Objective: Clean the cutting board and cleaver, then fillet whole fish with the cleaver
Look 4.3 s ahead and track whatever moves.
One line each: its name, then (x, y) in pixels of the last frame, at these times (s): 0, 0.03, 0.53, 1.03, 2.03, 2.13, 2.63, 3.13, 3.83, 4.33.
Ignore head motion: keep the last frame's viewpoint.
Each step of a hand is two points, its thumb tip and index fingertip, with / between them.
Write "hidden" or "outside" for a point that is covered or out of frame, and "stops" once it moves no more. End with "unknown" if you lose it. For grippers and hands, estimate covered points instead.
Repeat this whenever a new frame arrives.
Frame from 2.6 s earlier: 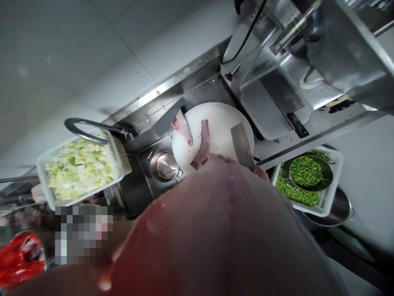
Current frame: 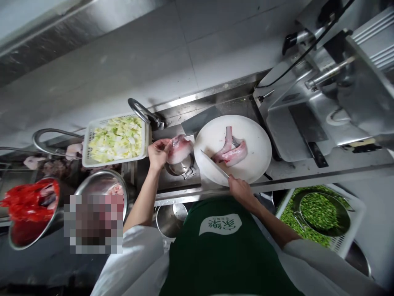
steel cleaver: (215, 165) (217, 164) (231, 156) (231, 156) (203, 159) (204, 163) (204, 159) (206, 162) (250, 158) (282, 174)
fish fillet with dark skin: (179, 150) (179, 148) (215, 155) (211, 156) (203, 158) (203, 158) (203, 157) (206, 159) (198, 152) (211, 141)
left hand: (173, 142)/(171, 142) (174, 142)/(172, 141) (219, 161)/(219, 159) unknown
right hand: (231, 181)/(231, 181) (233, 180)/(232, 180) (239, 175)/(240, 175) (238, 173)/(237, 174) (210, 182)/(212, 176) (210, 182)/(212, 176) (208, 178)/(211, 174) (210, 182)/(212, 178) (238, 173)/(247, 181) (272, 190)/(276, 196)

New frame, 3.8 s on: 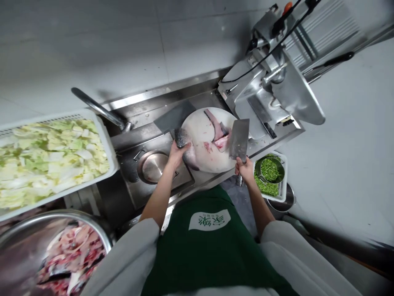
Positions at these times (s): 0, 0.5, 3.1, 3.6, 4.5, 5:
steel cleaver: (239, 141) (259, 148) (243, 135) stops
pink fish fillet: (222, 141) (222, 141) hidden (200, 131) (205, 123) (205, 123)
fish fillet with dark skin: (186, 148) (195, 134) hidden hidden hidden hidden
left hand: (190, 144)/(185, 138) (212, 147)/(211, 145) unknown
right hand: (235, 156)/(240, 160) (256, 162)/(258, 165) (250, 147)/(248, 150) stops

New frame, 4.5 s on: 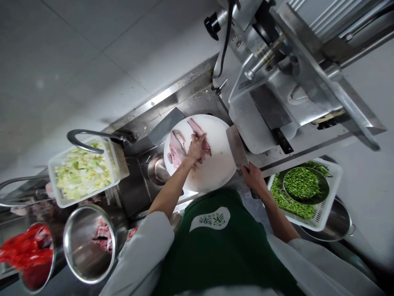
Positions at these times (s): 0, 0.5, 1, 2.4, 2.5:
steel cleaver: (237, 148) (237, 149) (236, 148) (217, 143) (218, 146)
long narrow fish strip: (202, 139) (202, 143) (203, 140) (208, 157) (208, 157)
left hand: (208, 152)/(206, 134) (198, 136)/(199, 133) (204, 123)/(199, 111) (185, 145)/(188, 143) (182, 148)/(186, 146)
right hand: (243, 167)/(242, 169) (243, 168)/(242, 170) (241, 168)/(241, 169) (229, 166)/(231, 166) (227, 166)/(229, 167)

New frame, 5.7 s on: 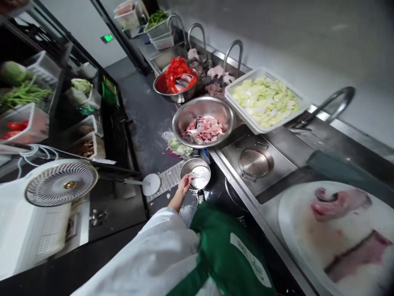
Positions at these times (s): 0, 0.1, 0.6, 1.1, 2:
left hand: (190, 175)/(189, 174) (183, 166)/(182, 165) (175, 148)/(174, 147) (237, 156)/(235, 155) (349, 220)/(349, 214)

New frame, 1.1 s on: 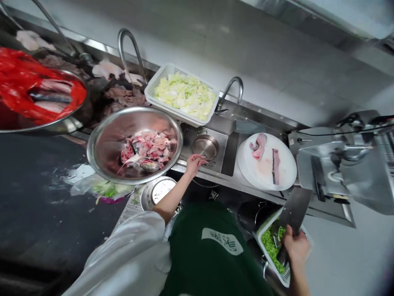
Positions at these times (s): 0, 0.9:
steel cleaver: (294, 212) (297, 173)
left hand: (204, 155)/(201, 156) (268, 152)/(266, 148)
right hand: (287, 226)/(287, 230) (298, 185)/(294, 186)

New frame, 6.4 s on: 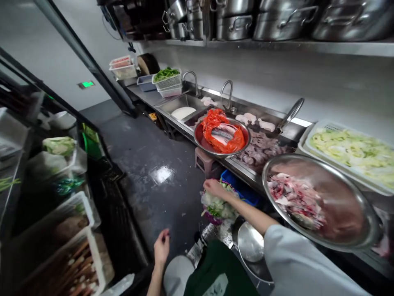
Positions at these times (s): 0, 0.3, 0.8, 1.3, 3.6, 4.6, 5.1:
large scaly fish: (220, 138) (220, 138) (218, 139) (216, 140) outside outside outside
left hand: (167, 235)/(168, 233) (160, 200)/(163, 200) (163, 151)/(164, 155) (207, 130)/(210, 132) outside outside outside
right hand: (206, 185)/(204, 188) (207, 153)/(208, 156) unknown

